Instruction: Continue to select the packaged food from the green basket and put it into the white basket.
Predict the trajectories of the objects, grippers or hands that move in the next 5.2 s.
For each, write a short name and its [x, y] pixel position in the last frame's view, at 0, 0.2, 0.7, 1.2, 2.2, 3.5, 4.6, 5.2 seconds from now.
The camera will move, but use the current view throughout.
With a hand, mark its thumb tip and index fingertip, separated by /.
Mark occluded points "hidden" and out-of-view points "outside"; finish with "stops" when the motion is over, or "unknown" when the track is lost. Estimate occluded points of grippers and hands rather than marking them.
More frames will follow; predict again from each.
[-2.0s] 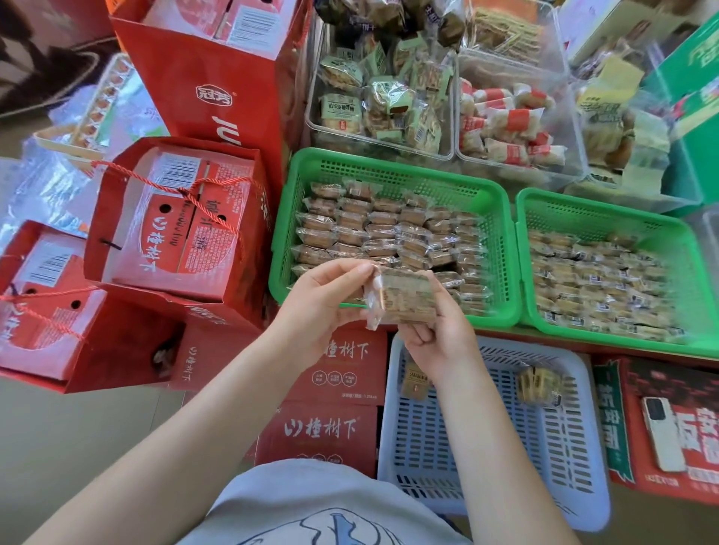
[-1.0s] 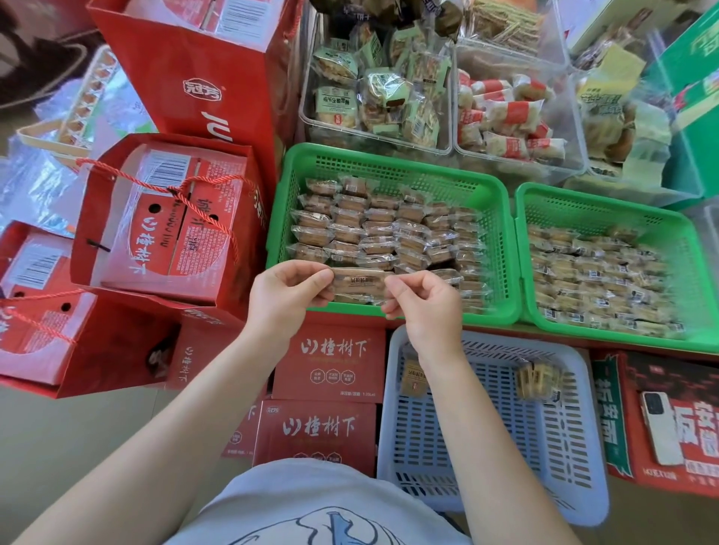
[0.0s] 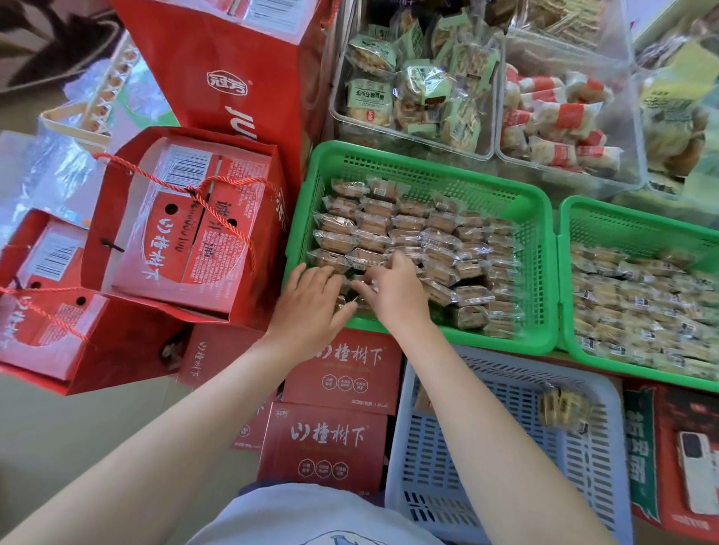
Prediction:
clear-wrapped brown cracker packet: [366, 260] [366, 259] [368, 257] [417, 261] [397, 333] [374, 260] [369, 262] [369, 268]
left hand: [354, 302]/[338, 284] [366, 303]/[363, 271] [367, 303]/[364, 271] [367, 269]/[368, 252] [365, 305]/[376, 297] [343, 268]/[343, 247] [357, 285]/[359, 245] [357, 288]/[356, 252]
right hand: [356, 277]/[371, 278] [379, 258]/[380, 258] [386, 258]/[378, 251] [452, 260]/[446, 256] [436, 320]/[428, 317] [386, 263]/[406, 268] [383, 261]/[373, 256] [394, 243]/[383, 235]

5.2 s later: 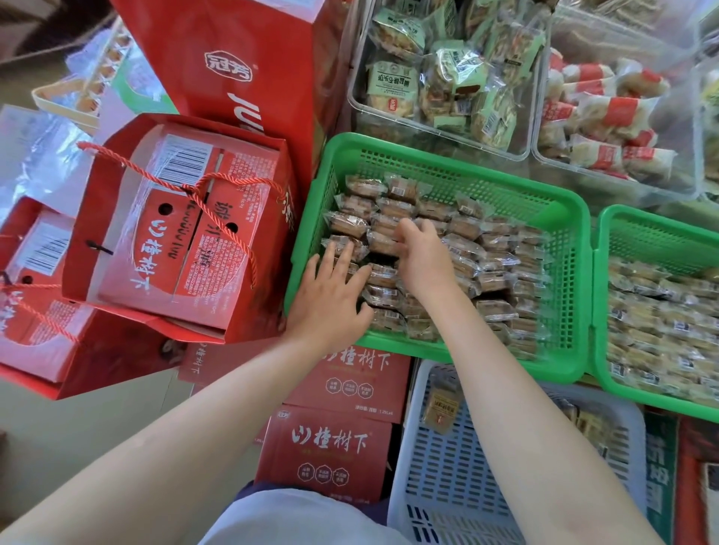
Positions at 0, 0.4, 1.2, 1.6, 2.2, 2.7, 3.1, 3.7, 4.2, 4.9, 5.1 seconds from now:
clear-wrapped brown cracker packet: [385, 243] [394, 236] [416, 367] [405, 428] [407, 502] [408, 487] [434, 380] [405, 247] [385, 252] stops
left hand: [368, 299]/[369, 259] [368, 298]/[369, 259] [371, 354]/[398, 346] [359, 423]/[381, 390] [365, 497]/[354, 495] [359, 457]/[359, 458] [386, 350]/[387, 358] [371, 290]/[361, 246] stops
right hand: [411, 250]/[400, 241] [424, 231]/[419, 232] [466, 365]/[452, 385] [443, 477]/[466, 461] [458, 525]/[458, 536] [459, 523]/[460, 489] [451, 405]/[472, 385] [422, 263]/[427, 239] [402, 259]/[387, 239] [413, 231]/[413, 230] [407, 227]/[409, 222]

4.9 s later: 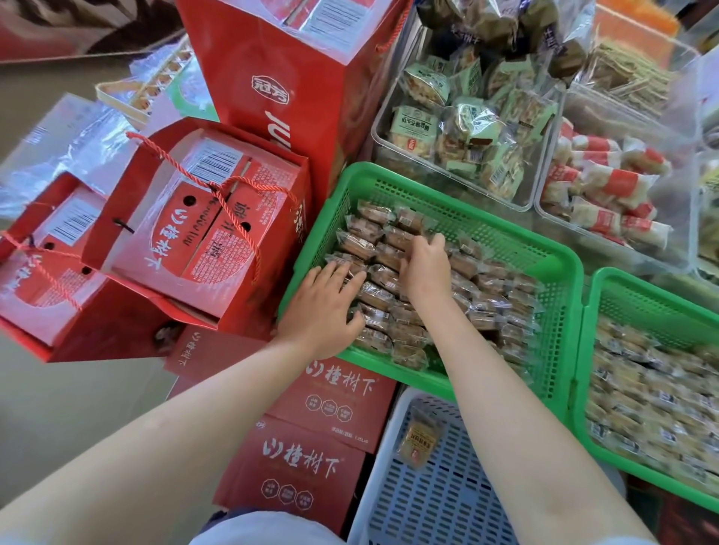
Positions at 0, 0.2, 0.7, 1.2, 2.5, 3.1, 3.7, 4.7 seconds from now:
clear-wrapped brown cracker packet: [390, 256] [390, 255] [389, 258] [390, 259] [393, 243] [438, 325] [436, 432] [548, 490]
left hand: [361, 306]/[363, 265] [362, 306]/[364, 262] [378, 304]/[385, 265] [377, 306]/[382, 268] [375, 307]/[381, 269] [408, 314]/[408, 307] [401, 405]/[415, 385] [484, 433]/[478, 420]
right hand: [413, 260]/[413, 259] [408, 256]/[410, 251] [404, 266]/[407, 251] [408, 268]/[411, 261] [422, 231]/[421, 232] [471, 328]/[473, 331] [481, 372]/[453, 395] [574, 442]/[573, 460]

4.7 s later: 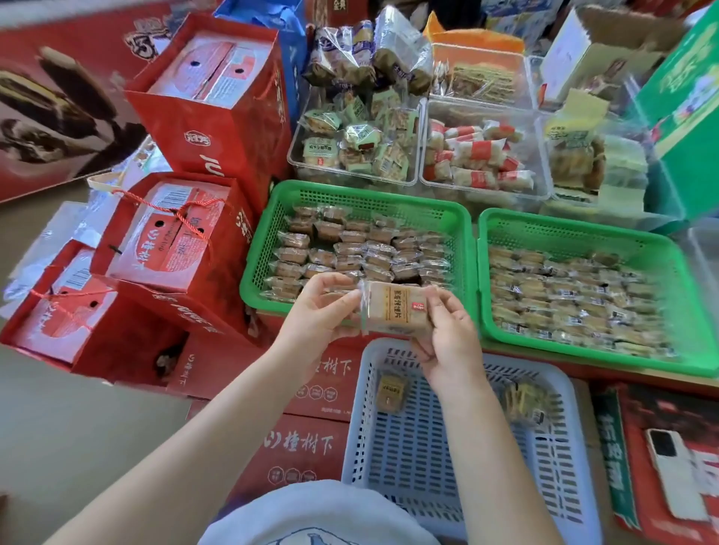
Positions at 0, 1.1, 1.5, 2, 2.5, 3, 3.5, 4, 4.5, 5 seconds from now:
clear-wrapped brown cracker packet: [397, 308] [321, 257] [325, 226] [318, 241] stops
clear-wrapped brown cracker packet: [328, 230] [328, 230] [328, 230] [328, 230] [327, 231] [323, 220] [335, 249] [312, 287] [306, 307] [257, 317]
left hand: [359, 293]/[356, 288] [288, 245]/[302, 251] [303, 265]/[300, 239] [305, 268]/[299, 241] [319, 255]/[321, 236] [319, 258]/[321, 242] [297, 234]/[311, 234] [279, 287]/[289, 278] [269, 303]/[275, 298] [226, 319]/[233, 298]
right hand: [426, 290]/[418, 293] [339, 258]/[344, 259] [339, 219]/[348, 227] [311, 238]/[326, 243] [332, 231]/[335, 225] [329, 212]/[328, 213] [363, 246]/[358, 250] [335, 274]/[340, 284] [340, 291]/[340, 303] [286, 300]/[293, 311]

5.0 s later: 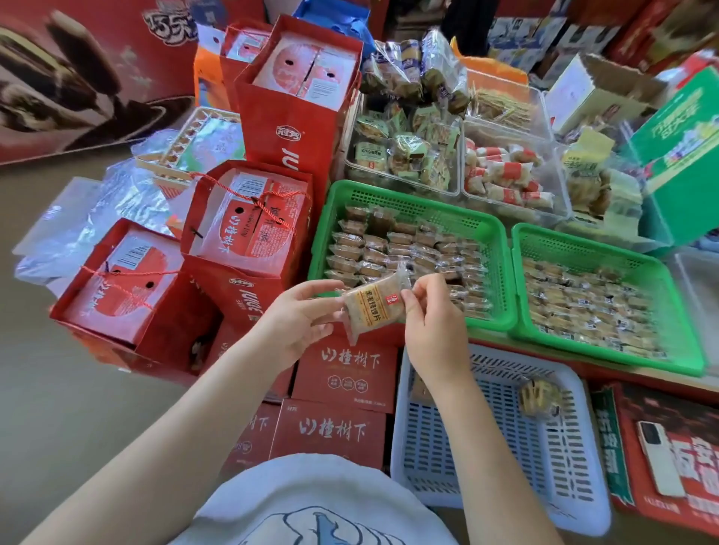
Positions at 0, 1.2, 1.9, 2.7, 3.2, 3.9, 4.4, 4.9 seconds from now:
clear-wrapped brown cracker packet: [376, 303] [388, 286] [393, 233] [378, 231] stops
clear-wrapped brown cracker packet: [382, 219] [382, 219] [382, 219] [382, 219] [380, 222] [380, 216] [393, 207] [395, 291]
left hand: [345, 303]/[346, 285] [366, 293]/[360, 282] [359, 237]/[358, 236] [372, 246]/[362, 217] [378, 246]/[373, 226] [379, 248]/[372, 228] [404, 208]/[384, 173] [407, 271]/[405, 280]
right hand: [408, 289]/[415, 299] [419, 273]/[401, 276] [418, 236]/[420, 239] [380, 226]/[392, 230] [387, 218]/[388, 216] [399, 208]/[393, 205] [416, 193]/[419, 190] [426, 267]/[426, 268]

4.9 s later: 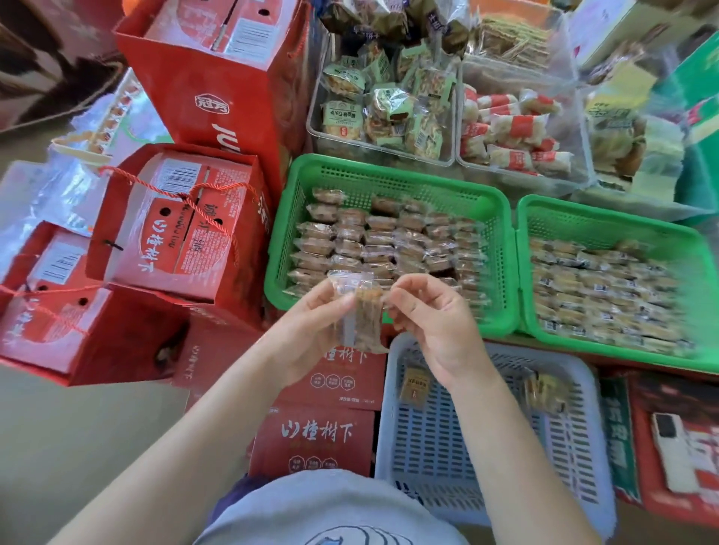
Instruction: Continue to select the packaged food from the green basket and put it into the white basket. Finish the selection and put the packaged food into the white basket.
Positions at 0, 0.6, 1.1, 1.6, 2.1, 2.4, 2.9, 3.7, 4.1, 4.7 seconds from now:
clear-wrapped brown cracker packet: [359, 311] [476, 377] [421, 385] [412, 384] stops
clear-wrapped brown cracker packet: [348, 298] [348, 298] [348, 298] [348, 298] [335, 283] [331, 281] [310, 279] [369, 306] [363, 300] [339, 283]
left hand: [366, 297]/[370, 298] [432, 343]/[420, 306] [393, 370]/[406, 317] [338, 304]/[329, 270] [294, 345]/[290, 292] [290, 343]/[291, 289] [303, 286]/[276, 230] [320, 291]/[323, 292] [309, 286]/[317, 271] [304, 296]/[300, 293]
right hand: [391, 292]/[392, 290] [486, 370]/[486, 369] [427, 401]/[432, 401] [418, 315]/[418, 320] [323, 295]/[332, 297] [321, 291]/[319, 291] [344, 270]/[327, 285] [406, 280]/[392, 297] [396, 273]/[378, 278] [371, 266]/[367, 276]

